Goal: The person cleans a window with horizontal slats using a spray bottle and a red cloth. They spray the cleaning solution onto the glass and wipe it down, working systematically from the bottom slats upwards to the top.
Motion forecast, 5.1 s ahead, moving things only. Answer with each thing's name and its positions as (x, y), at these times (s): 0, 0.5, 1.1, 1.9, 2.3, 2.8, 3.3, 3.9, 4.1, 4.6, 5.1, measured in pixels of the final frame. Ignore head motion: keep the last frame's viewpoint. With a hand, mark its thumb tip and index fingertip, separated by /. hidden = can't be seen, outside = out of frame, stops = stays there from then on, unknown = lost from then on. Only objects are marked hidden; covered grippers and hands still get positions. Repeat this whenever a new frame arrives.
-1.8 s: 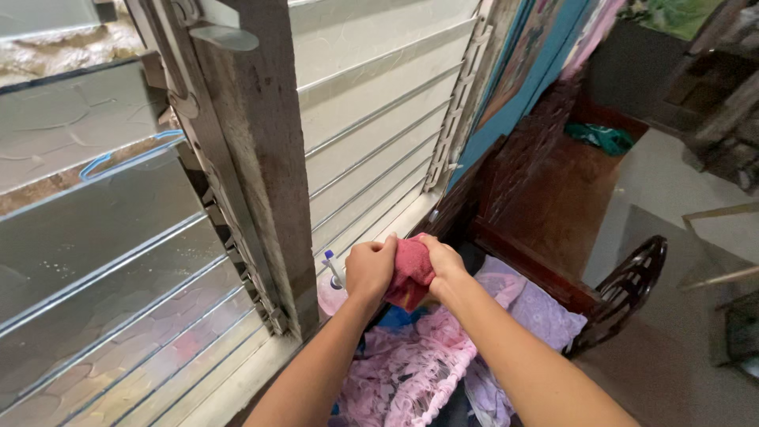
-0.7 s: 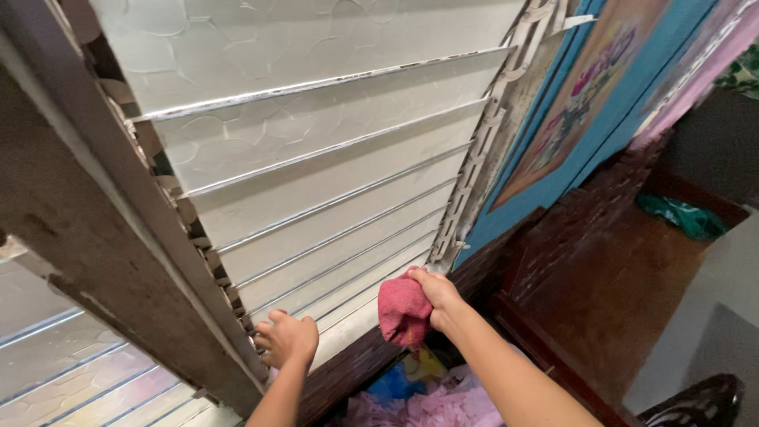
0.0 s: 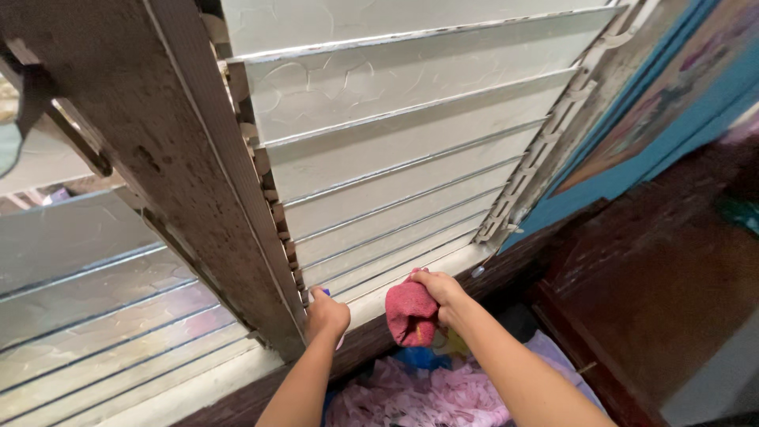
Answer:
red cloth: (410, 314) (444, 292) (482, 283) (546, 248) (527, 255) (522, 263) (528, 258) (511, 265) (509, 272) (498, 292) (478, 284)
pink spray bottle: (331, 327) (343, 310) (420, 266) (478, 253) (467, 253) (474, 253) (462, 264) (463, 272) (465, 275) (450, 283) (436, 294)
left hand: (335, 304)/(319, 289) (340, 279)/(327, 282) (432, 226)/(421, 225) (510, 253)/(472, 186) (495, 227)/(472, 196) (499, 226)/(475, 200) (486, 234)/(464, 209) (484, 243)/(463, 221) (486, 246)/(465, 224) (469, 259)/(450, 236) (455, 275)/(439, 251)
right hand: (413, 274)/(411, 278) (435, 260)/(433, 260) (437, 279)/(433, 208) (492, 235)/(479, 202) (498, 219)/(491, 217) (508, 228)/(509, 234) (519, 229)/(508, 232) (504, 240)/(498, 246) (506, 242)/(501, 250) (500, 260)/(495, 266) (482, 251)/(475, 264)

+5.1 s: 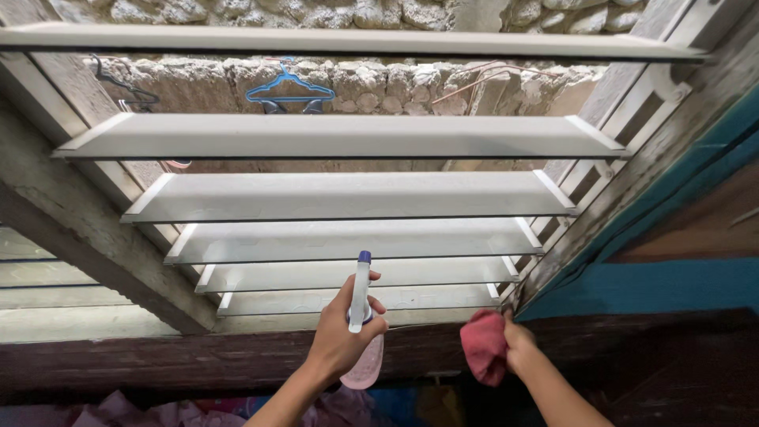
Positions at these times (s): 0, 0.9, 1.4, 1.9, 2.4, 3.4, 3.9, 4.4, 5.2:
red cloth: (484, 346) (428, 348) (502, 209) (456, 190) (453, 157) (472, 155) (476, 106) (507, 83) (551, 89)
pink spray bottle: (362, 340) (321, 351) (192, 335) (31, 271) outside outside outside outside (71, 265)
frosted glass louvre window slats: (353, 225) (329, 180) stops
left hand: (384, 324)/(378, 277) (350, 345)/(335, 284) (241, 305)/(235, 225) (98, 156)/(102, 100) (29, 171)/(55, 166) outside/(35, 187) (26, 132)/(66, 134) (83, 140)/(98, 163) (224, 132)/(195, 160)
right hand: (506, 303)/(491, 317) (428, 322)/(428, 309) (524, 149)/(528, 124) (465, 148)/(484, 121) (478, 80)/(494, 55) (473, 75)/(476, 62) outside outside outside

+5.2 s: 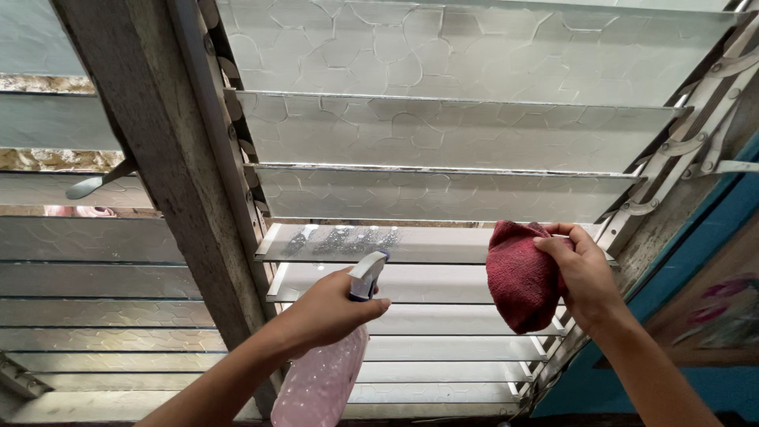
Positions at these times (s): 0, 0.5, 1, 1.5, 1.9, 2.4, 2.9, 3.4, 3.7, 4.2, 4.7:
red cloth: (522, 276) (532, 278) (546, 280) (579, 277) (599, 275) (615, 278) (623, 280) (616, 263) (627, 222) (539, 240) (604, 290)
pink spray bottle: (327, 358) (357, 353) (381, 354) (414, 355) (439, 353) (466, 352) (492, 352) (490, 352) (464, 352) (435, 354) (440, 364)
left hand: (390, 305)/(370, 311) (414, 303)/(388, 317) (438, 306)/(415, 307) (474, 307)/(452, 303) (499, 309)/(474, 303) (524, 305)/(502, 293) (556, 307)/(529, 297) (556, 310)/(530, 296) (525, 312)/(497, 299) (493, 317)/(469, 304) (490, 328)/(469, 318)
right hand: (542, 239)/(542, 228) (552, 242)/(549, 232) (566, 241)/(563, 233) (603, 239)/(601, 229) (626, 235)/(627, 225) (643, 238)/(643, 228) (651, 240)/(650, 230) (648, 233)/(658, 212) (614, 233)/(672, 203) (551, 261)/(550, 226) (616, 283)/(637, 265)

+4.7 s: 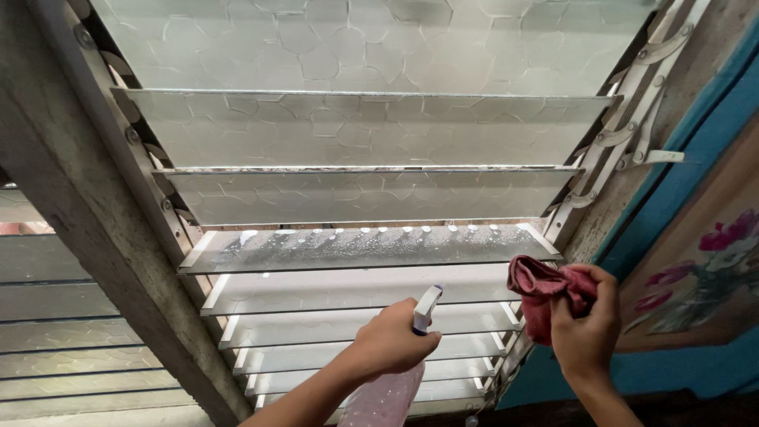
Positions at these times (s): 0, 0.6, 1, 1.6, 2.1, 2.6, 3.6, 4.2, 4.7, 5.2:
red cloth: (546, 294) (543, 291) (543, 293) (510, 294) (494, 293) (471, 299) (458, 306) (439, 289) (427, 282) (417, 288)
pink spray bottle: (389, 377) (424, 385) (419, 386) (364, 385) (341, 394) (311, 407) (254, 422) (246, 423) (224, 415) (209, 425)
left hand: (438, 337)/(419, 328) (477, 341)/(454, 329) (471, 340)/(447, 331) (411, 333)/(388, 324) (389, 336)/(369, 327) (355, 346)/(339, 340) (296, 353)/(283, 350) (286, 350)/(276, 349) (253, 343)/(244, 337) (234, 352)/(226, 347)
right hand: (556, 287)/(574, 269) (554, 277)/(574, 259) (554, 281)/(574, 263) (522, 278)/(542, 264) (507, 279)/(534, 269) (481, 281)/(504, 278) (464, 292)/(488, 282) (442, 295)/(457, 275) (429, 301)/(446, 270) (429, 309)/(433, 279)

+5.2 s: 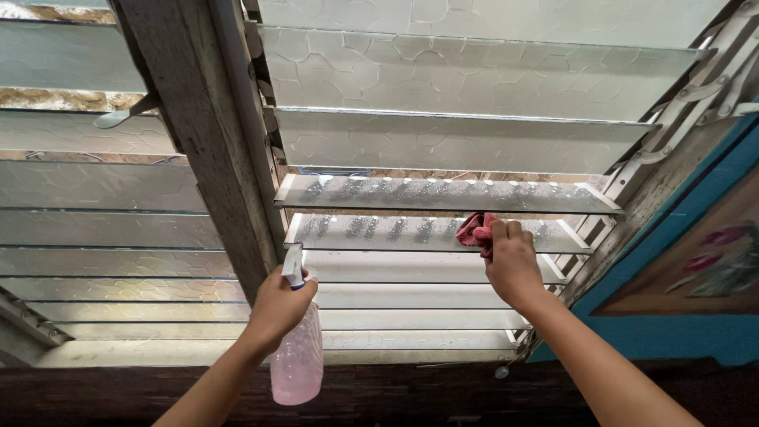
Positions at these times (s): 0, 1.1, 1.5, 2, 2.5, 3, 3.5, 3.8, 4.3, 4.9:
red cloth: (477, 232) (472, 283) (470, 280) (469, 278) (471, 282) (484, 295) (491, 298) (509, 301) (527, 304) (537, 306)
pink spray bottle: (296, 339) (322, 350) (331, 351) (345, 354) (376, 354) (405, 357) (426, 360) (438, 361) (464, 359) (481, 364)
left hand: (314, 280)/(304, 277) (336, 309)/(327, 309) (351, 308)/(336, 308) (366, 312)/(356, 313) (396, 313)/(383, 309) (427, 316)/(412, 309) (448, 320)/(432, 315) (463, 322)/(444, 318) (487, 321)/(469, 317) (507, 326)/(485, 319)
right hand: (488, 253)/(493, 225) (472, 287)/(484, 278) (470, 285)/(483, 276) (469, 280)/(481, 270) (474, 280)/(482, 271) (487, 281)/(491, 274) (500, 283)/(502, 277) (519, 287)/(522, 281) (540, 289)/(542, 283) (550, 291)/(554, 287)

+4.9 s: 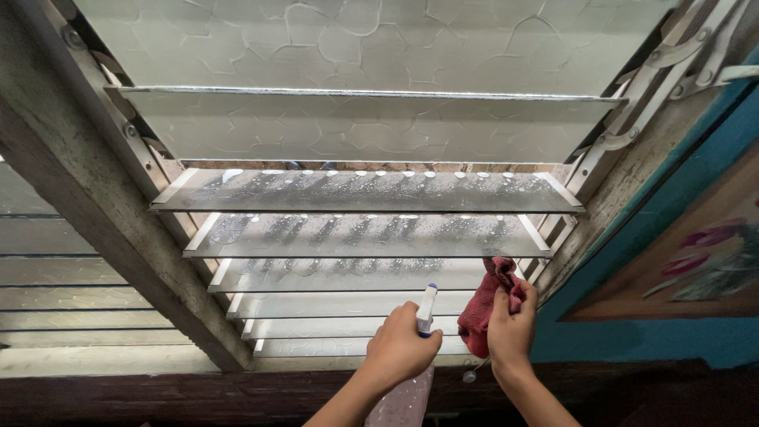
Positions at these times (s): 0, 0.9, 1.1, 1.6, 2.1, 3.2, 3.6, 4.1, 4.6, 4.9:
red cloth: (486, 305) (512, 304) (514, 299) (522, 273) (463, 180) (373, 177) (513, 167) (510, 178) (492, 178) (355, 170)
pink spray bottle: (407, 377) (450, 377) (457, 373) (410, 333) (359, 295) (240, 276) (245, 270) (236, 273) (179, 270) (155, 268)
left hand: (440, 332)/(419, 322) (488, 336)/(466, 317) (496, 340)/(469, 317) (444, 303)/(421, 286) (384, 280)/(370, 263) (270, 223)/(264, 197) (273, 222)/(271, 205) (265, 222)/(260, 208) (199, 214)/(193, 192) (172, 207)/(159, 177)
right hand: (501, 288)/(508, 283) (528, 289)/(538, 282) (532, 289)/(543, 282) (553, 262)/(563, 252) (427, 203)/(439, 167) (316, 189)/(332, 173) (490, 167)/(496, 165) (512, 184)/(519, 163) (489, 180)/(504, 167) (338, 175)/(365, 161)

